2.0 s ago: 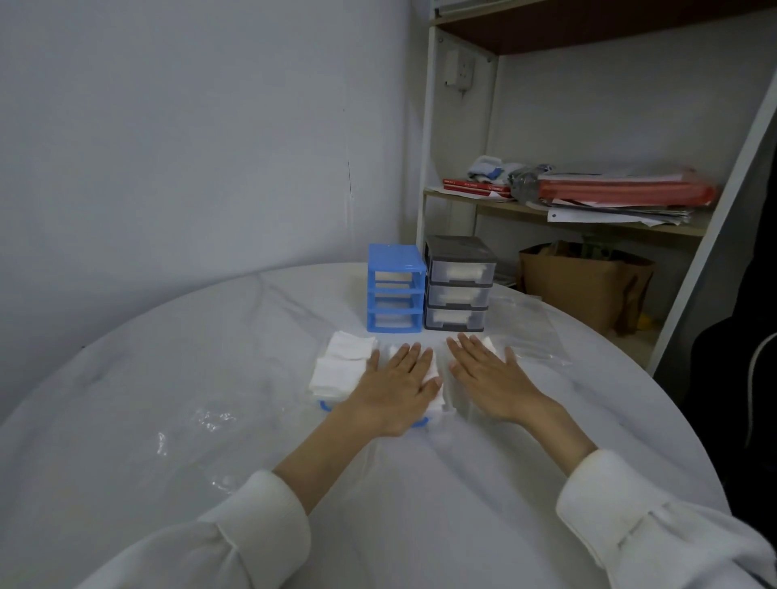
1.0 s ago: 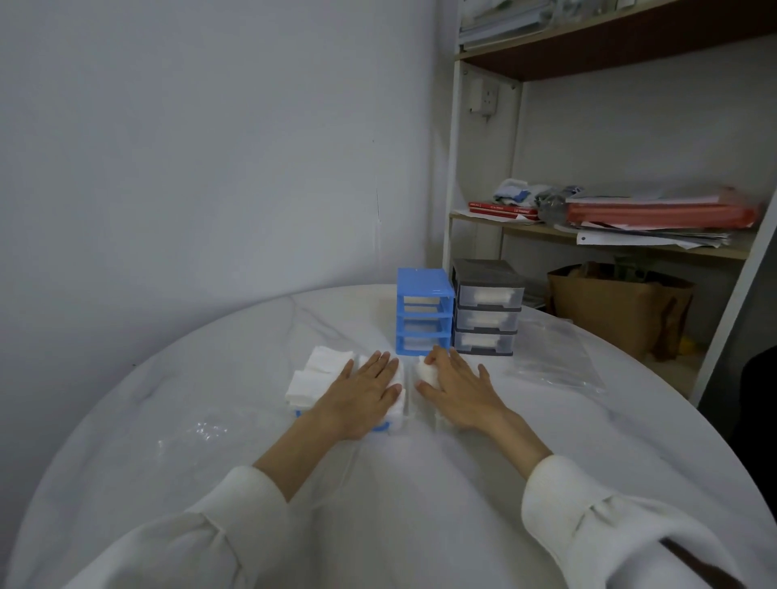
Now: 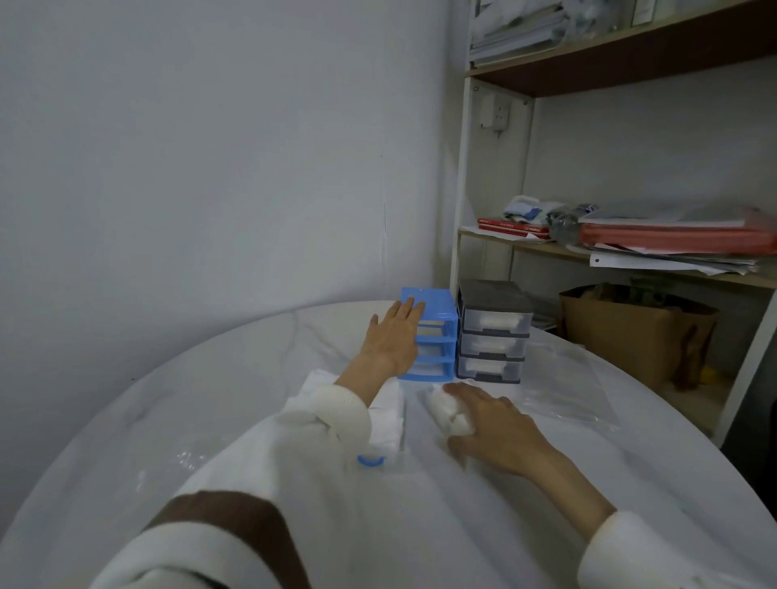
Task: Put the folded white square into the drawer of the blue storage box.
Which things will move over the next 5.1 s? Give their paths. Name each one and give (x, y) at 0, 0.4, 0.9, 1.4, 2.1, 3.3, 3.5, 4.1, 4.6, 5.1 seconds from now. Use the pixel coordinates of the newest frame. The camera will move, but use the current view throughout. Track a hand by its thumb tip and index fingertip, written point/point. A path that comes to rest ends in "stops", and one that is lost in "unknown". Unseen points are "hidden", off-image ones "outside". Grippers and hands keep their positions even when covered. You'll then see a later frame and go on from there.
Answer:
clear drawer with white squares: (456, 415) (462, 380) (445, 367) (442, 361) (439, 362) (446, 357) (445, 356) (445, 351) (440, 351) (438, 348)
left hand: (406, 335)/(418, 296) (401, 333)/(418, 306) (392, 341)/(420, 309) (393, 342)/(421, 308) (394, 338)/(422, 310) (422, 329)/(429, 328) (441, 352)/(425, 325) (434, 361)/(431, 330) (430, 355)/(428, 336) (428, 352)/(428, 338)
right hand: (446, 436)/(446, 377) (449, 401)/(452, 341) (429, 387)/(441, 330) (429, 378)/(436, 330) (415, 393)/(423, 331) (440, 376)/(444, 331) (442, 374)/(454, 334) (450, 360)/(446, 332) (456, 357)/(457, 344) (455, 352)/(453, 340)

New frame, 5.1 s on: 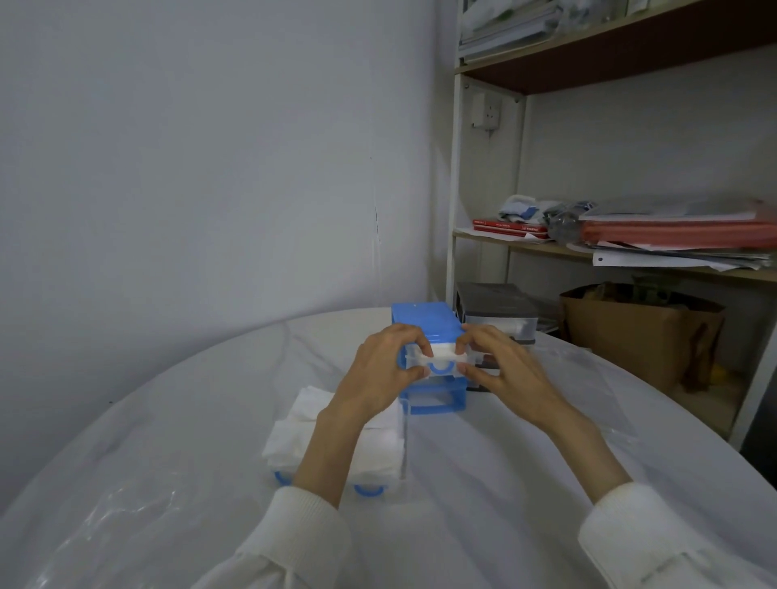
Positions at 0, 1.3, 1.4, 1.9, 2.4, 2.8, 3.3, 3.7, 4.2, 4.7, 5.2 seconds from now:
clear drawer with white squares: (376, 448) (376, 448) (376, 448) (373, 445) (458, 476) (453, 438) (446, 423) (445, 418) (439, 418) (445, 416) (445, 415)
left hand: (429, 365)/(427, 350) (407, 338)/(420, 327) (402, 319)/(413, 306) (345, 361)/(359, 357) (388, 426)/(410, 402) (385, 368)/(413, 323) (395, 363)/(424, 326) (414, 367)/(413, 321) (413, 371)/(396, 347) (412, 374)/(406, 373) (410, 377)/(408, 374)
right hand: (457, 363)/(454, 351) (460, 361)/(459, 352) (456, 364)/(455, 352) (401, 433)/(410, 409) (491, 451)/(453, 417) (474, 413)/(450, 375) (465, 401)/(444, 369) (467, 393)/(446, 367) (455, 384)/(454, 358) (464, 385)/(463, 375) (443, 372)/(457, 366)

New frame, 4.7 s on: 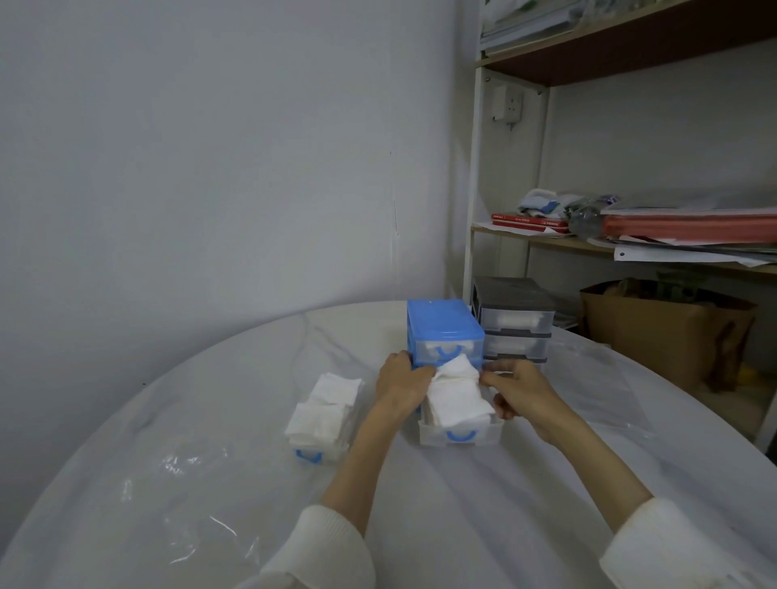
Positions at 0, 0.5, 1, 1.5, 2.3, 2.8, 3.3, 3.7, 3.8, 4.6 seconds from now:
clear drawer with white squares: (459, 404) (459, 403) (462, 405) (463, 404) (467, 396) (457, 391) (451, 388) (448, 385) stops
left hand: (428, 363)/(421, 363) (426, 366)/(423, 364) (432, 371)/(424, 358) (429, 364)/(415, 353) (463, 430)/(447, 366) (448, 414)/(445, 371) (442, 400)/(439, 376) (436, 385)/(438, 364) (437, 387)/(440, 368) (425, 378)/(432, 374)
right hand: (478, 375)/(478, 366) (458, 362)/(472, 357) (462, 364)/(477, 366) (456, 367)/(464, 360) (464, 412)/(467, 365) (470, 402)/(462, 366) (464, 396)/(460, 373) (462, 381)/(451, 362) (463, 380)/(452, 363) (465, 381)/(462, 376)

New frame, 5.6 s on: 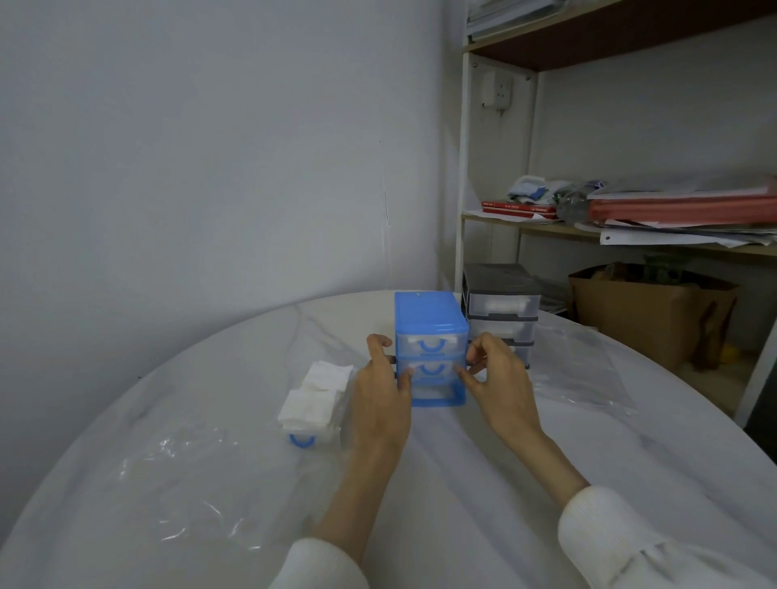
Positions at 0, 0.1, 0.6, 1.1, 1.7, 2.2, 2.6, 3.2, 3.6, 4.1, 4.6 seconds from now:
clear drawer with white squares: (314, 403) (314, 403) (314, 403) (321, 405) (395, 426) (445, 438) (443, 432) stops
left hand: (405, 364)/(394, 345) (399, 370)/(394, 347) (336, 365)/(345, 352) (280, 408)/(293, 383) (356, 422)/(345, 391) (394, 416)/(394, 406) (400, 409)/(395, 388) (400, 388)/(396, 359) (404, 388)/(400, 363) (393, 389)/(392, 362) (406, 411)/(424, 391)
right hand: (457, 366)/(468, 362) (462, 370)/(464, 367) (408, 395)/(404, 395) (340, 417)/(352, 432) (421, 409)/(431, 415) (474, 419)/(480, 427) (462, 407)/(467, 400) (460, 400)/(462, 398) (456, 398)/(453, 372) (471, 392)/(450, 380) (469, 400)/(442, 391)

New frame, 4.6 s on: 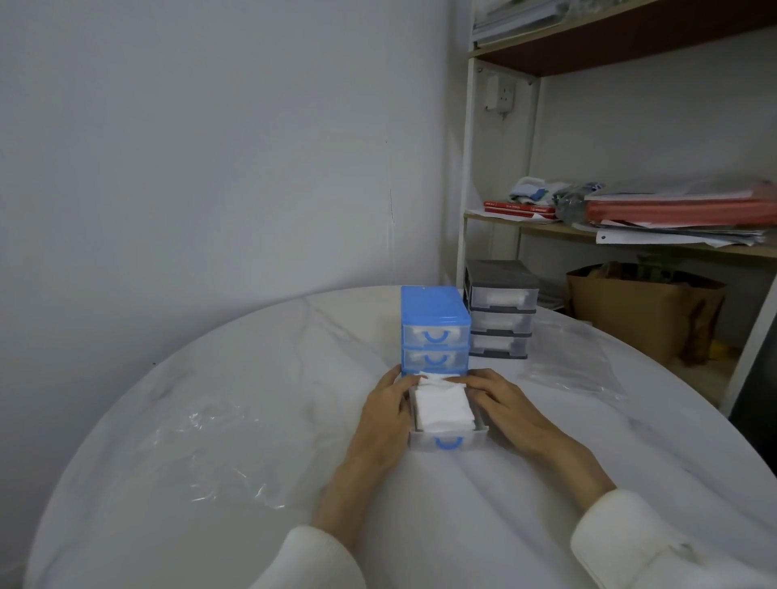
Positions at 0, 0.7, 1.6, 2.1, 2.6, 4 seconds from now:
clear drawer with white squares: (444, 413) (446, 410) (442, 401) (442, 395) stops
left hand: (412, 393)/(429, 376) (458, 449)/(444, 382) (443, 419)/(435, 390) (433, 398)/(429, 372) (428, 392)/(437, 383) (425, 385)/(405, 364)
right hand: (471, 384)/(445, 376) (445, 442)/(441, 375) (455, 415)/(449, 384) (454, 404)/(447, 376) (459, 399)/(449, 382) (461, 389)/(478, 379)

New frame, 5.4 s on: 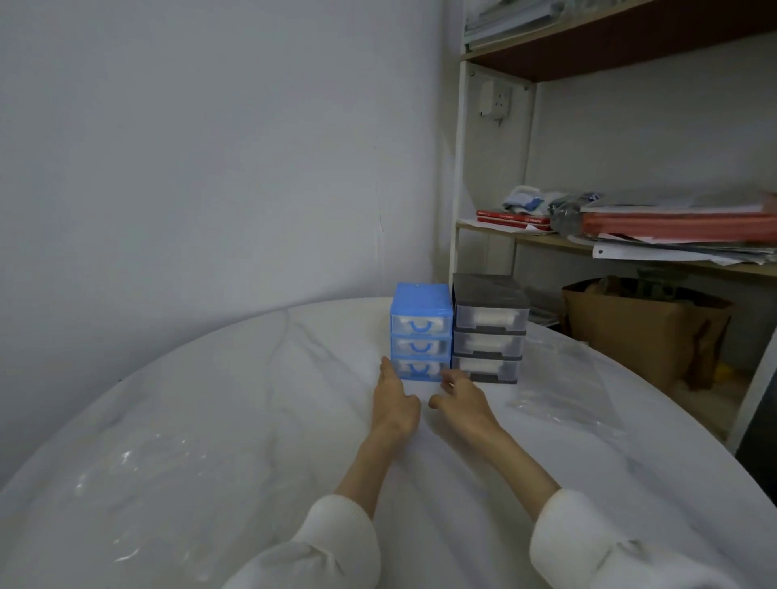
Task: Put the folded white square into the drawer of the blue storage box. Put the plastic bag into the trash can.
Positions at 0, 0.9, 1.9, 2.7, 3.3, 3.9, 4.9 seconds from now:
clear plastic bag: (152, 498) (152, 498) (459, 427) (623, 413) (598, 462) (607, 466) outside
clear plastic bag: (567, 387) (567, 387) (567, 387) (567, 387) (576, 426) (578, 431) outside
left hand: (405, 403)/(381, 358) (134, 453)/(160, 403) (379, 405)/(375, 391) (538, 409)/(545, 392) (557, 443)/(530, 433) (565, 400)/(553, 412) outside
right hand: (434, 399)/(436, 370) (268, 455)/(307, 455) (546, 429)/(525, 405) (676, 424)/(696, 429) (600, 496)/(665, 461) (613, 429)/(632, 410) outside

